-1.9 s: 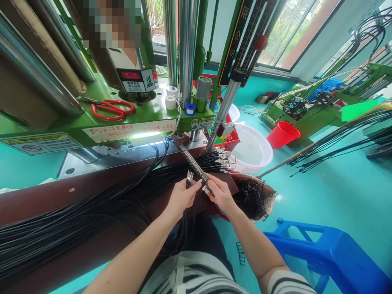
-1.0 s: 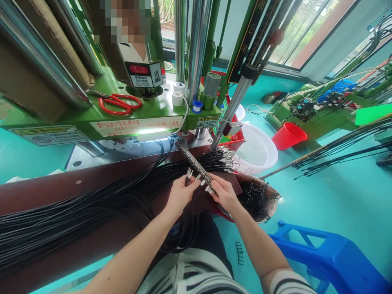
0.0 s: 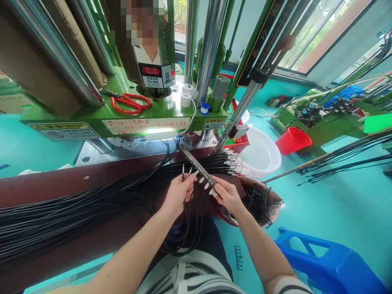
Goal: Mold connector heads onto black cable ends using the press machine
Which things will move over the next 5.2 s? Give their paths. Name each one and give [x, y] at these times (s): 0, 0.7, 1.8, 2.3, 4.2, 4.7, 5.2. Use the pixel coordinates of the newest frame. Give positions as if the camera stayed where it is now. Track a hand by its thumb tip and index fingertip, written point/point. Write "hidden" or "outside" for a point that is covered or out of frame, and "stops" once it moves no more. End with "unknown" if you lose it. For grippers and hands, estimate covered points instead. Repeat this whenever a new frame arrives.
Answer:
metal connector fixture bar: [199, 168] [198, 170] [198, 170] [195, 172] [182, 156] stops
metal connector fixture bar: hidden hidden hidden hidden [165, 125] [158, 125] [152, 126]
bunch of black cables: [192, 222] [192, 222] [191, 220] [190, 219] [187, 177] stops
bunch of black cables: [164, 162] [164, 162] [164, 162] [164, 162] [164, 162] [153, 148] [153, 149]
left hand: [197, 173]/[194, 180] [190, 169]/[188, 177] [183, 168]/[182, 178] [182, 168]/[179, 179] [152, 159]/[151, 161] stops
right hand: [215, 184]/[209, 177] [214, 184]/[208, 177] [214, 185]/[208, 178] [211, 189]/[205, 179] [191, 140]/[183, 138] unknown

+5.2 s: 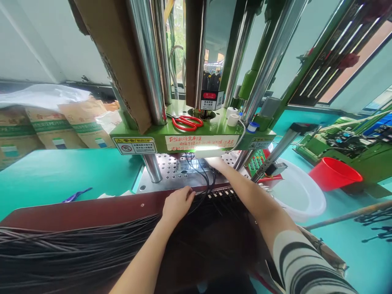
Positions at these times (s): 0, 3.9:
metal connector fixture bar: [196, 163] [215, 183]
bunch of black cables: [203, 186] [131, 182]
left hand: [193, 192]/[192, 194] [163, 192]/[161, 200]
right hand: [196, 153]/[195, 151] [242, 188]/[231, 187]

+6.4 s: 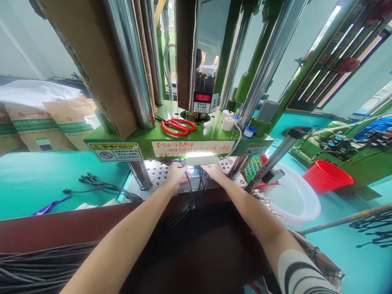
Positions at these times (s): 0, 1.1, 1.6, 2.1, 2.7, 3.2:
bunch of black cables: [195, 196] [200, 188] [199, 190] [201, 189] [201, 190] [198, 193]

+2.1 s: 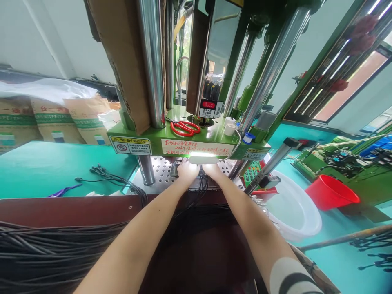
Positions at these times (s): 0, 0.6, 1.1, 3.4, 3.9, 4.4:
bunch of black cables: [200, 189] [200, 190] [197, 192] [194, 201] stops
right hand: [202, 159]/[196, 159] [199, 164]/[197, 162] [199, 168]/[198, 168] [211, 170]/[205, 174] [242, 270]/[230, 262] [244, 276]/[233, 267]

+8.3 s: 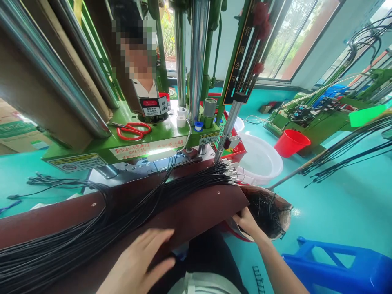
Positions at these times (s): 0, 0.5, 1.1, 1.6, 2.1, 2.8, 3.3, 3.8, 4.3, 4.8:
bunch of black cables: hidden [190, 175] [187, 179] [197, 185] [208, 179] [215, 172] [206, 170] [205, 224] [209, 218] [190, 209]
left hand: [166, 258]/[171, 232] [193, 179]/[189, 179] [192, 176]/[187, 185] [197, 187]/[190, 199] [203, 179]/[206, 177] [219, 172]/[213, 181] [214, 169]/[211, 177] [212, 223]/[211, 226] [221, 202]/[221, 211] [201, 186]/[200, 192]
right hand: [234, 213]/[231, 202] [241, 218]/[235, 203] [225, 227]/[214, 218] [227, 166]/[220, 158] [235, 160]/[227, 161] [232, 174]/[225, 166] [245, 162]/[230, 163] [199, 212]/[190, 213] [207, 186]/[194, 179] [196, 167]/[190, 165]

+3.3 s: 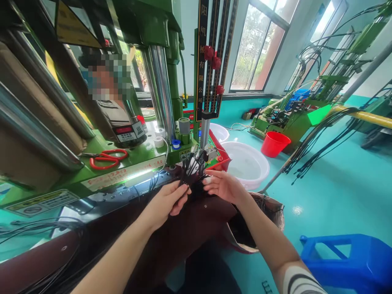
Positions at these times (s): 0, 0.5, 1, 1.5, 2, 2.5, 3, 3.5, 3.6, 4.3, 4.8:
metal connector fixture bar: hidden hidden hidden hidden [173, 185] [186, 189] [186, 190] [184, 191] [181, 191] stops
bunch of black cables: [183, 186] [187, 243] [192, 236] [173, 230] [165, 238] [179, 246] [175, 250] [176, 252] stops
left hand: [190, 184]/[189, 192] [195, 241]/[196, 245] [202, 216]/[205, 226] [182, 204]/[183, 210] [171, 208]/[173, 214] [198, 209]/[193, 217] [186, 206]/[188, 214] [192, 207]/[189, 216] [191, 208]/[188, 217] [185, 205]/[183, 213] [185, 204]/[182, 213]
right hand: [220, 171]/[207, 175] [179, 231]/[171, 235] [184, 203]/[173, 197] [177, 184]/[172, 183] [188, 188]/[187, 188] [196, 198]/[197, 207] [195, 201]/[191, 199] [195, 204]/[189, 198] [193, 206]/[188, 199] [195, 204]/[191, 196] [194, 208]/[189, 199]

